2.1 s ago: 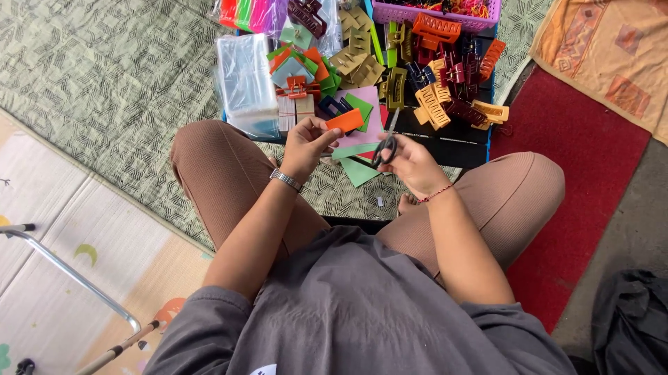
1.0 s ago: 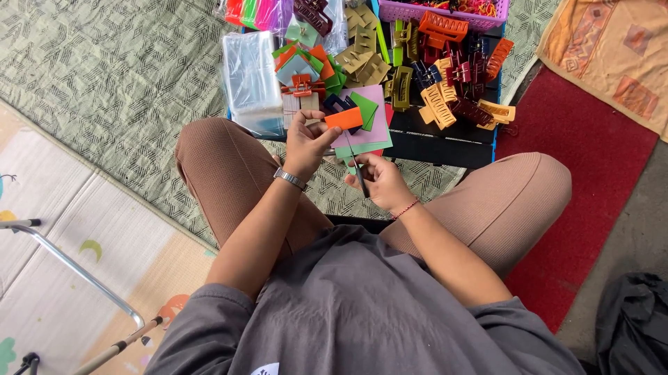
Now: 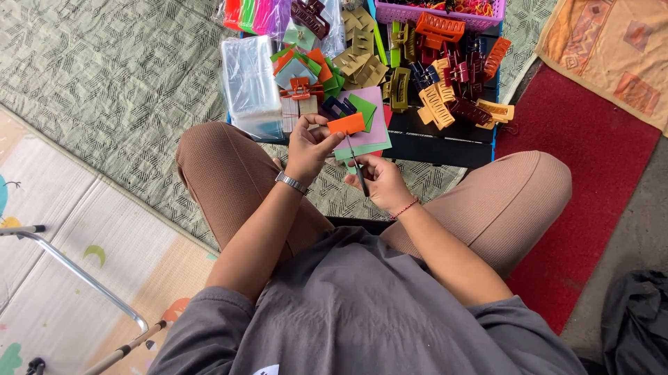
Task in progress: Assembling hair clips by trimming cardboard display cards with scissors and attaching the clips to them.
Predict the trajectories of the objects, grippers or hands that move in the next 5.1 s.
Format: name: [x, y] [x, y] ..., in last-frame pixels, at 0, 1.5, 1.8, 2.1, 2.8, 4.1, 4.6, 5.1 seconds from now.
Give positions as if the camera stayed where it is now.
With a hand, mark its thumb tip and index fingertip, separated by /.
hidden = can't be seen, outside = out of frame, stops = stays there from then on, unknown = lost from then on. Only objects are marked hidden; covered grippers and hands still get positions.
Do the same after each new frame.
black-handled scissors: [358, 170] [359, 169] [359, 170] [360, 170] [360, 168] [388, 126] stops
orange display card: [347, 125] [345, 125] [345, 126] [346, 126] [344, 126] [360, 158] [365, 155] [361, 150]
left hand: [342, 134]/[325, 121] [340, 135]/[325, 120] [340, 135]/[325, 120] [340, 136]/[325, 120] [340, 136]/[325, 121] [354, 163]/[353, 143] [358, 160]/[353, 154] [346, 140]/[347, 146]
right hand: [345, 179]/[348, 163] [346, 178]/[351, 165] [347, 177]/[351, 164] [345, 177]/[350, 163] [345, 179]/[351, 166] [370, 166]/[366, 165] [366, 164]/[369, 164] [370, 154]/[374, 157]

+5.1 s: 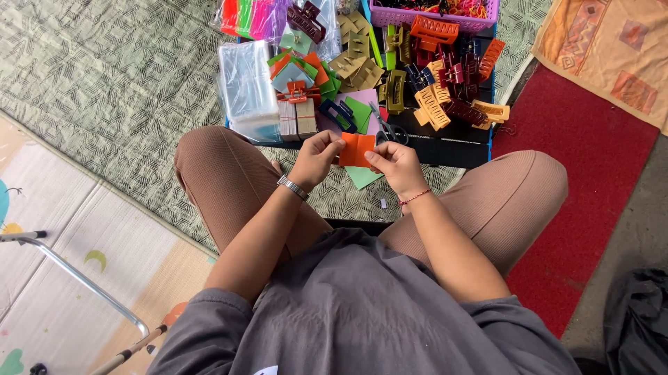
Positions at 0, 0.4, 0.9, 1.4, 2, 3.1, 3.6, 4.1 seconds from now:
orange display card: [357, 150] [358, 150] [361, 150] [360, 154] [357, 147] [292, 78] stops
left hand: [342, 141]/[343, 147] [345, 140]/[345, 147] [362, 164]/[356, 152] [354, 161]/[354, 152] [351, 154]/[345, 138] [326, 132]/[300, 100] [329, 128]/[311, 98] [367, 192]/[364, 185]
right hand: [366, 154]/[370, 158] [363, 153]/[367, 152] [363, 157]/[364, 153] [362, 160]/[362, 156] [370, 146]/[371, 147] [309, 73]/[309, 75] [344, 68]/[340, 60] [365, 110]/[367, 106]

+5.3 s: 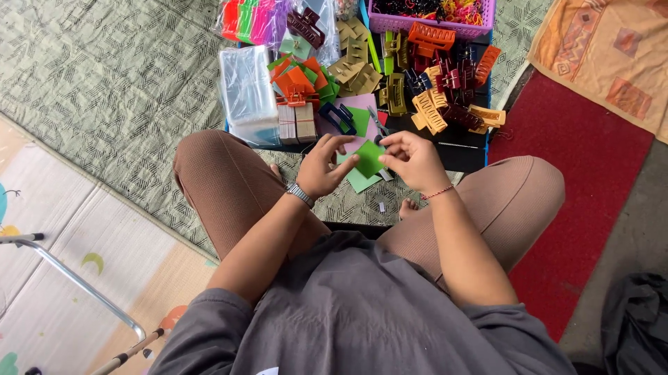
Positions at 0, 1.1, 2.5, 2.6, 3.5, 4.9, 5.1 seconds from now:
green display card: [368, 158] [361, 157] [363, 161] [363, 160] [355, 148] [338, 140] [342, 144]
left hand: [356, 158]/[352, 141] [352, 154]/[349, 133] [357, 160]/[348, 130] [356, 159]/[346, 128] [347, 148]/[331, 123] [351, 147]/[346, 148] [352, 154]/[349, 154]
right hand: [384, 161]/[382, 143] [369, 162]/[367, 144] [369, 150]/[369, 151] [369, 151]/[367, 151] [361, 160]/[360, 162] [349, 168]/[352, 170] [360, 158]/[360, 160]

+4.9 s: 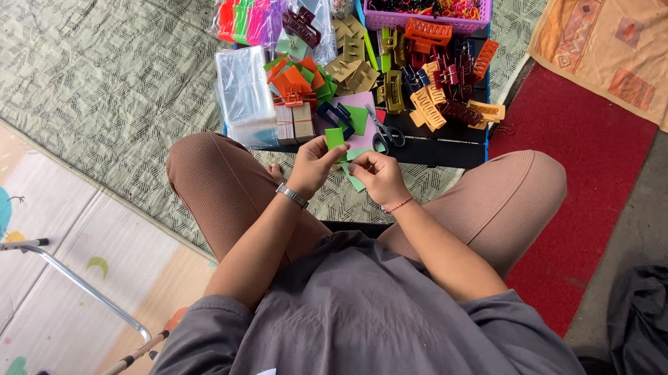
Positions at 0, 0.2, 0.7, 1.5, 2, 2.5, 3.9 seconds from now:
black-handled scissors: [382, 129] [382, 129] [382, 129] [382, 129] [382, 129] [382, 129] [388, 144]
green display card: [335, 140] [340, 143] [356, 148] [355, 155] [360, 153] [336, 142] [350, 139]
left hand: [348, 146]/[344, 147] [350, 153]/[346, 153] [352, 160]/[346, 165] [350, 166]/[341, 171] [349, 165]/[345, 165] [337, 151]/[335, 153] [347, 145]/[345, 153]
right hand: [347, 168]/[350, 169] [358, 157]/[358, 159] [364, 150]/[367, 154] [361, 164]/[366, 168] [366, 162]/[367, 165] [396, 129]/[396, 130] [363, 144]/[364, 145]

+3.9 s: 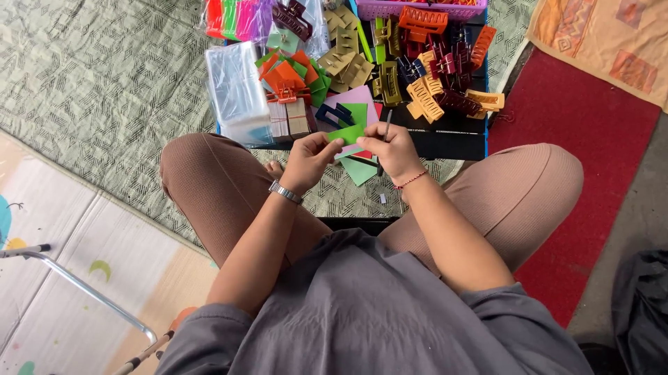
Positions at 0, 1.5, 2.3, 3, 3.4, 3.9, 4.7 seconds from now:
black-handled scissors: [384, 140] [390, 136] [354, 172] stops
green display card: [345, 135] [350, 139] [334, 122] [339, 127] stops
left hand: [342, 142]/[341, 150] [346, 151]/[340, 157] [329, 135]/[325, 145] stops
right hand: [359, 141]/[361, 141] [368, 142]/[377, 130] [345, 188]/[347, 169] [344, 182]/[344, 166] stops

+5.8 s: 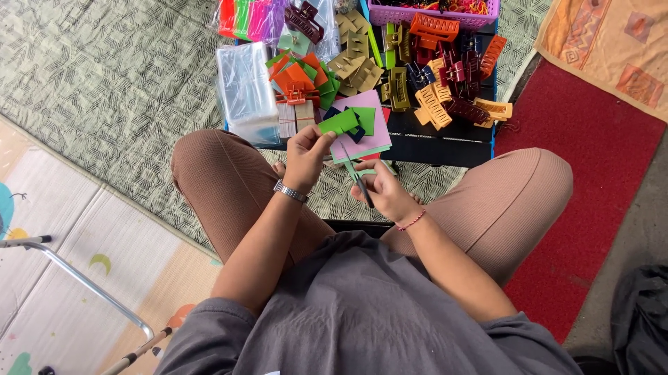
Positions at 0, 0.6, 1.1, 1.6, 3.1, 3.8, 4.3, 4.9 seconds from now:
black-handled scissors: [356, 176] [380, 127] [378, 125] [378, 125] [378, 125] [378, 125] [378, 125] hidden
green display card: [338, 123] [346, 141] [359, 161] [360, 156] [357, 148] [349, 150] [314, 76] [286, 61]
left hand: [333, 134]/[329, 143] [345, 150]/[333, 148] [357, 166]/[353, 153] [359, 160]/[352, 157] [358, 160]/[352, 141] [346, 155]/[343, 141] [320, 126]/[303, 98] [322, 127]/[298, 93]
right hand: [350, 191]/[353, 169] [382, 142]/[388, 137] [368, 159]/[363, 158] [366, 157]/[365, 158] [363, 154]/[363, 150] [363, 147]/[364, 135] [324, 70]/[326, 67] [301, 56]/[299, 55]

